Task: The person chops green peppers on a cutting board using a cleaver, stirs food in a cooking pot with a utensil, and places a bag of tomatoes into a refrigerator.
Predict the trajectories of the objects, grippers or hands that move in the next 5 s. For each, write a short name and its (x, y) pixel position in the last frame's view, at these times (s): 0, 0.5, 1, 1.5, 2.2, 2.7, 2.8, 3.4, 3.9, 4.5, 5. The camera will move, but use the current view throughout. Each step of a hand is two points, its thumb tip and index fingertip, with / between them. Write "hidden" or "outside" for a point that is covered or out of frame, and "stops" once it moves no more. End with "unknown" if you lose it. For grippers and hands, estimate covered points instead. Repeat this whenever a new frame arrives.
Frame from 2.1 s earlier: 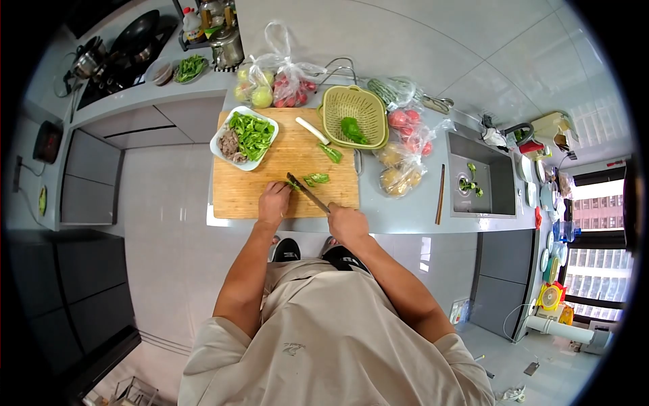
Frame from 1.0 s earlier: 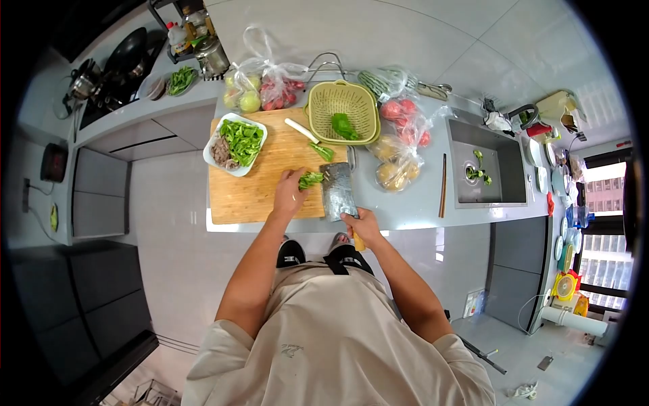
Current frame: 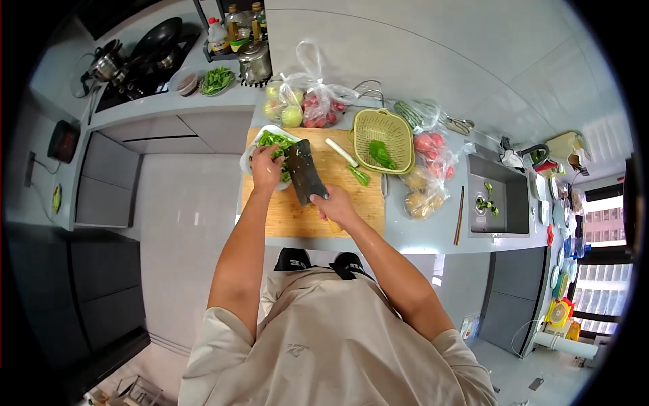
cleaver with wooden handle: (305, 175) (343, 196) (381, 212) (362, 211) (356, 199) (351, 206) (352, 203) (350, 206) (373, 211) (330, 195) (309, 176)
green pepper strips: (359, 176) (359, 176) (361, 179) (341, 199) (341, 199) (342, 197) (342, 198) (342, 197) (348, 197) (316, 173) (273, 150)
left hand: (282, 159)/(278, 145) (316, 186)/(323, 175) (356, 189)/(364, 180) (332, 207)/(339, 200) (330, 208)/(339, 199) (328, 209)/(336, 201) (326, 209)/(334, 201) (324, 209)/(333, 200) (339, 203)/(346, 185) (315, 187)/(311, 171) (276, 157)/(273, 147)
right hand: (312, 198)/(316, 202) (352, 220)/(353, 221) (395, 236)/(395, 238) (387, 233)/(389, 234) (382, 219)/(382, 220) (378, 227)/(378, 226) (377, 224)/(378, 224) (374, 227)/(377, 227) (380, 230)/(383, 235) (339, 217)/(345, 223) (316, 198)/(320, 203)

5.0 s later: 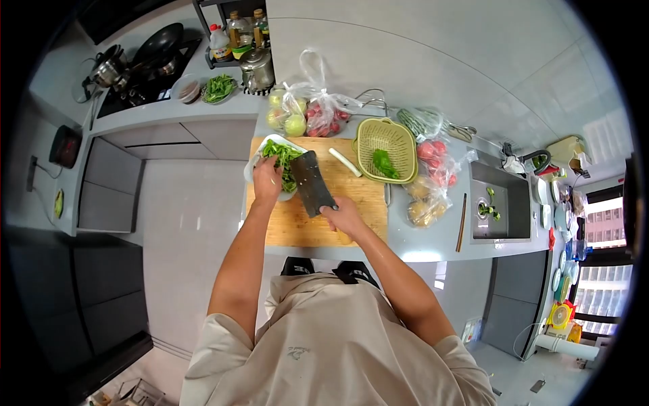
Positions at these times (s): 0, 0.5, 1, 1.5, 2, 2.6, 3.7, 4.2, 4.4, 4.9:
cleaver with wooden handle: (313, 186) (342, 195) stops
white square dish of peppers and meat: (278, 164) (278, 164) (278, 167) (279, 169) (211, 186) (99, 231) (67, 211) stops
left hand: (280, 168)/(277, 158) (288, 197)/(288, 185) (247, 181)/(241, 171) (249, 179)/(248, 171) (188, 212)/(186, 205) (95, 256)/(95, 254) (66, 223)/(66, 225) (59, 219)/(55, 221) (60, 195)/(57, 192) (107, 162)/(108, 154)
right hand: (321, 209)/(325, 214) (351, 225)/(347, 209) (302, 188)/(304, 180) (306, 173)/(304, 167) (230, 175)/(228, 167) (99, 224)/(99, 216) (66, 200)/(64, 200) (67, 195)/(67, 194) (71, 180)/(70, 179) (125, 180)/(127, 173)

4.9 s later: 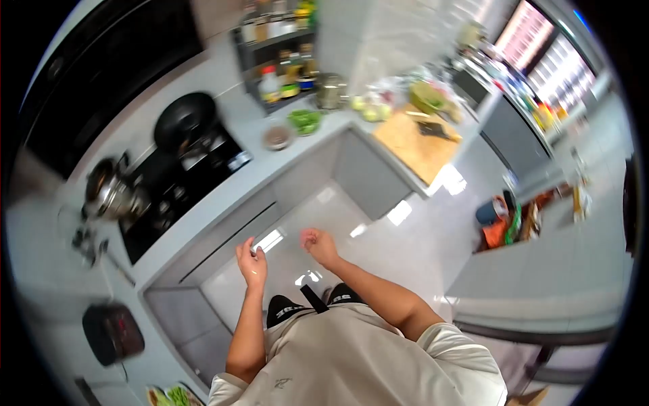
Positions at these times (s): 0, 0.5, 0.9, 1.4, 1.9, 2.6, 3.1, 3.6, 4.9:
left hand: (259, 249)/(255, 239) (419, 192)/(421, 183) (478, 154)/(480, 149) (510, 133)/(511, 129) (514, 109)/(514, 107) (510, 83)/(509, 81) (503, 67)/(502, 65) (497, 62)/(496, 59) (491, 64)/(488, 62)
right hand: (307, 241)/(301, 234) (438, 215)/(436, 210) (488, 182)/(486, 181) (516, 154)/(514, 153) (521, 130)/(520, 130) (517, 96)/(516, 96) (510, 77)/(509, 77) (502, 69)/(502, 70) (501, 68)/(501, 65)

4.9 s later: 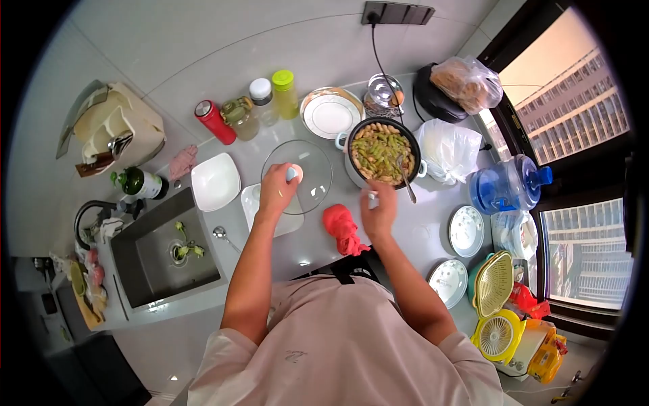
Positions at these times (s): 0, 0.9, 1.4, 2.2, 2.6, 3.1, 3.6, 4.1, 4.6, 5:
glass pot lid: (296, 177) (283, 192) stops
metal stirring spoon: (405, 179) (404, 177) (411, 166) (400, 154) (400, 168) (400, 176) (415, 166) (425, 161) (413, 171) (413, 170)
left hand: (294, 178)/(291, 165) (327, 182)/(327, 169) (346, 177)/(346, 167) (343, 180)/(343, 173) (345, 182)/(345, 174) (354, 181)/(354, 173) stops
right hand: (367, 194)/(372, 181) (410, 199)/(406, 184) (418, 172)/(416, 161) (404, 148)/(403, 146) (410, 184)/(407, 173) (403, 193)/(404, 190) (422, 172)/(422, 168) (431, 171)/(433, 167) (414, 182)/(416, 183) (415, 189)/(418, 180)

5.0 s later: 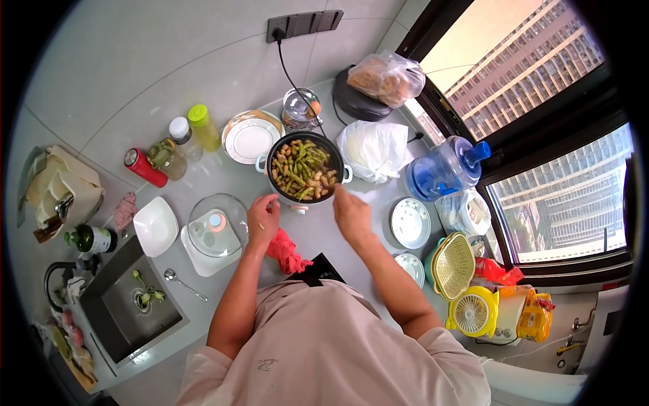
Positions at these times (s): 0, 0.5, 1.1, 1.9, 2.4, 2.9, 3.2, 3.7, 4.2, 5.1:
metal stirring spoon: (331, 181) (327, 174) (332, 175) (308, 177) (315, 200) (313, 184) (330, 186) (328, 187) (329, 188) (329, 164)
right hand: (338, 198)/(338, 189) (333, 169)/(331, 169) (342, 194)/(336, 179) (327, 196)/(317, 182) (326, 210)/(326, 206) (327, 190)/(326, 189) (347, 193)/(346, 192) (343, 196)/(340, 193) (340, 198)/(338, 192) (335, 166)/(340, 168)

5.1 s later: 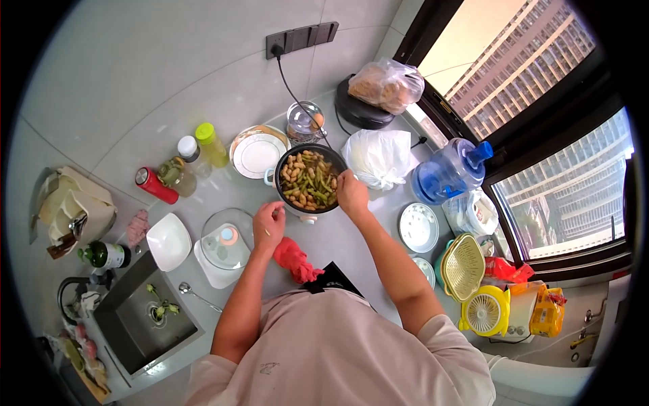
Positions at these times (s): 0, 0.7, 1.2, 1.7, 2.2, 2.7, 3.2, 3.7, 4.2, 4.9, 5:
metal stirring spoon: (335, 175) (337, 158) (315, 184) (307, 161) (315, 192) (321, 204) (329, 188) (330, 193) (346, 186) (331, 198) (335, 198)
left hand: (283, 210)/(282, 203) (278, 207)/(278, 201) (279, 207)/(278, 201) (278, 209)/(277, 203) (282, 210)/(281, 204) (287, 209)/(288, 204) (287, 210)/(287, 204) (293, 209)/(293, 203) (297, 206)/(297, 201) (294, 207)/(294, 203) (291, 208)/(291, 203)
right hand: (341, 176)/(346, 178) (340, 157)/(344, 156) (329, 202)/(326, 197) (312, 159)/(312, 157) (336, 208)/(327, 200) (326, 215)/(325, 211) (339, 199)/(337, 195) (341, 204)/(336, 198) (357, 204)/(354, 195) (344, 206)/(344, 208) (346, 204)/(345, 206)

